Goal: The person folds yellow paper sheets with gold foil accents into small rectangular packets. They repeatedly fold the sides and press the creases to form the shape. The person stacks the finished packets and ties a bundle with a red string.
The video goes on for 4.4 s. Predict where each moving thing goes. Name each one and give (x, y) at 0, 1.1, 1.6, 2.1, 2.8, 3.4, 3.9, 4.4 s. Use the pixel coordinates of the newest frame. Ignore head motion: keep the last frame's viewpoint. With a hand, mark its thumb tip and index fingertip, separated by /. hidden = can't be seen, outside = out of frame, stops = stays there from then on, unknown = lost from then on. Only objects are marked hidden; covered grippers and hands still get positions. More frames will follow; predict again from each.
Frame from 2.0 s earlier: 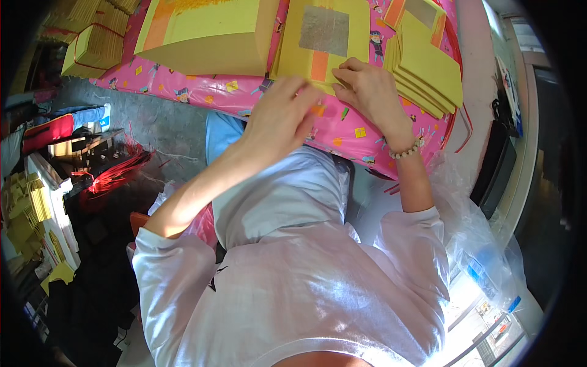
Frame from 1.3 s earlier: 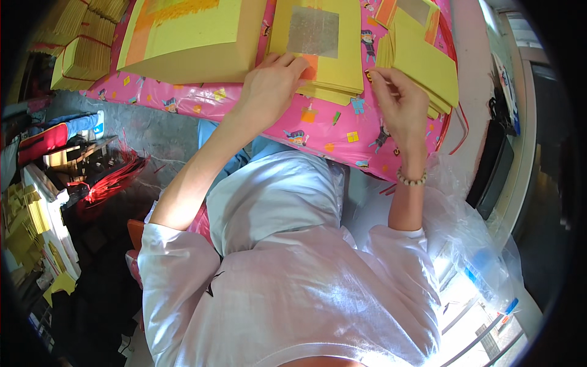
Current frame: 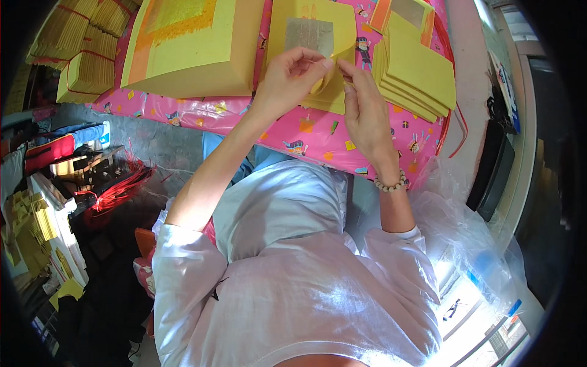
left hand: (330, 67)/(324, 62) (319, 56)/(319, 65) (317, 57)/(318, 64) (317, 58)/(319, 65) (318, 60)/(321, 64) (317, 58)/(319, 66) (315, 86)/(316, 58) (279, 81)/(279, 71)
right hand: (349, 88)/(345, 65) (349, 93)/(346, 85) (363, 90)/(361, 77) (367, 85)/(365, 76) (356, 86)/(352, 80) (354, 76)/(357, 67) (347, 46)/(338, 48) (381, 6)/outside

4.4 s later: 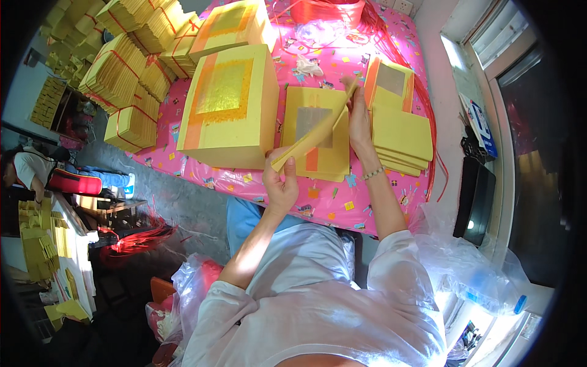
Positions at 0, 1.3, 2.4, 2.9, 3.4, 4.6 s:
yellow paper sheets with silver foil: (318, 131) (334, 141) (330, 129) (332, 138) (333, 141) (333, 155)
left hand: (291, 159)/(291, 151) (323, 150)/(318, 124) (321, 140)/(311, 122) (321, 130)/(324, 123) (320, 131)/(324, 123) (314, 150)/(311, 146)
right hand: (363, 88)/(346, 81) (339, 110)/(316, 108) (331, 141)/(337, 119) (336, 138)/(337, 125) (336, 139)/(337, 128) (346, 160)/(348, 140)

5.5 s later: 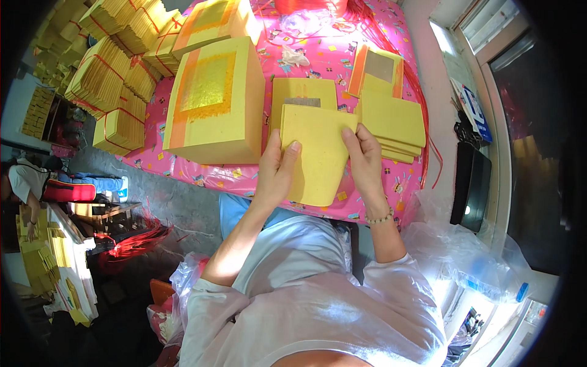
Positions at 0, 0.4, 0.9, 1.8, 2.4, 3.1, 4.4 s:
yellow paper sheets with silver foil: (317, 152) (309, 153) (314, 146) (321, 131) (335, 158) (393, 119) (392, 115)
yellow paper sheets with silver foil: (303, 93) (303, 93) (303, 93) (303, 93) (303, 93) (303, 93) (304, 122)
left hand: (297, 142)/(299, 131) (292, 138)/(295, 126) (298, 129)/(303, 122) (303, 113)/(306, 107) (321, 143)/(320, 135) (366, 103)/(355, 89) (303, 167)/(304, 143)
right hand: (343, 130)/(337, 126) (329, 152)/(324, 154) (330, 153)/(324, 161) (340, 160)/(333, 162) (364, 153)/(359, 151) (413, 137)/(426, 135) (343, 161)/(340, 153)

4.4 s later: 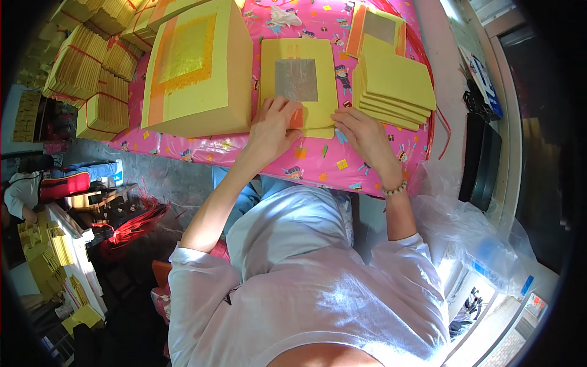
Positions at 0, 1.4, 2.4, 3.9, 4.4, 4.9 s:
yellow paper sheets with silver foil: (297, 83) (297, 74) (292, 78) (298, 80) (293, 71) (303, 112)
left hand: (298, 134)/(299, 107) (281, 86)/(286, 91) (282, 92)/(283, 94) (304, 103)/(305, 98) (273, 104)/(271, 92) (270, 135)/(263, 121)
right hand: (342, 127)/(339, 117) (298, 123)/(309, 94) (336, 111)/(340, 95) (324, 71)/(319, 73) (341, 53)/(326, 49) (347, 57)/(325, 49)

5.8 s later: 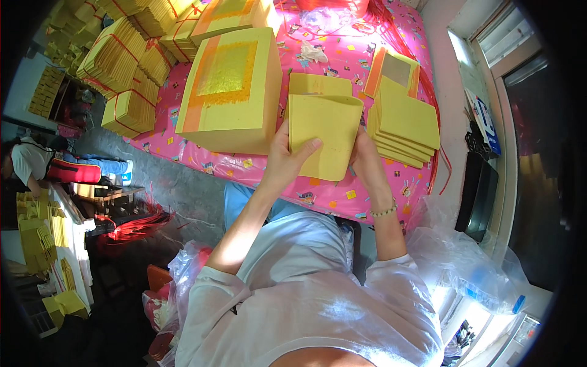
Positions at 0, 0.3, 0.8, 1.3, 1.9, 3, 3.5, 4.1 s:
yellow paper sheets with silver foil: (324, 135) (334, 127) (335, 123) (339, 125) (340, 127) (345, 138) (339, 140) (327, 149)
left hand: (321, 142)/(314, 118) (324, 137)/(319, 118) (324, 130)/(318, 112) (323, 109)/(328, 105) (326, 114)/(331, 103) (328, 131)/(320, 120) (320, 126)/(312, 121) (310, 132)/(306, 125)
right hand: (357, 130)/(340, 117) (336, 144)/(345, 119) (336, 140)/(342, 119) (348, 130)/(344, 118) (348, 133)/(343, 121) (346, 155)/(349, 131) (342, 149)/(343, 127) (356, 124)/(348, 123)

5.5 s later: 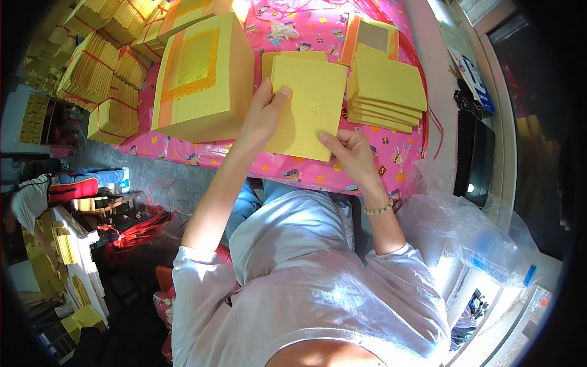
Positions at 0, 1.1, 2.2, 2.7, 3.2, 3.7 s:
yellow paper sheets with silver foil: (306, 108) (375, 77) (388, 77) stops
left hand: (289, 89)/(292, 81) (339, 59)/(326, 45) (296, 134)/(296, 110) (288, 142)/(289, 118) stops
right hand: (322, 137)/(317, 143) (404, 92)/(409, 84) (360, 122)/(363, 113) (318, 142)/(316, 124) (318, 141)/(318, 125) (318, 136)/(318, 129)

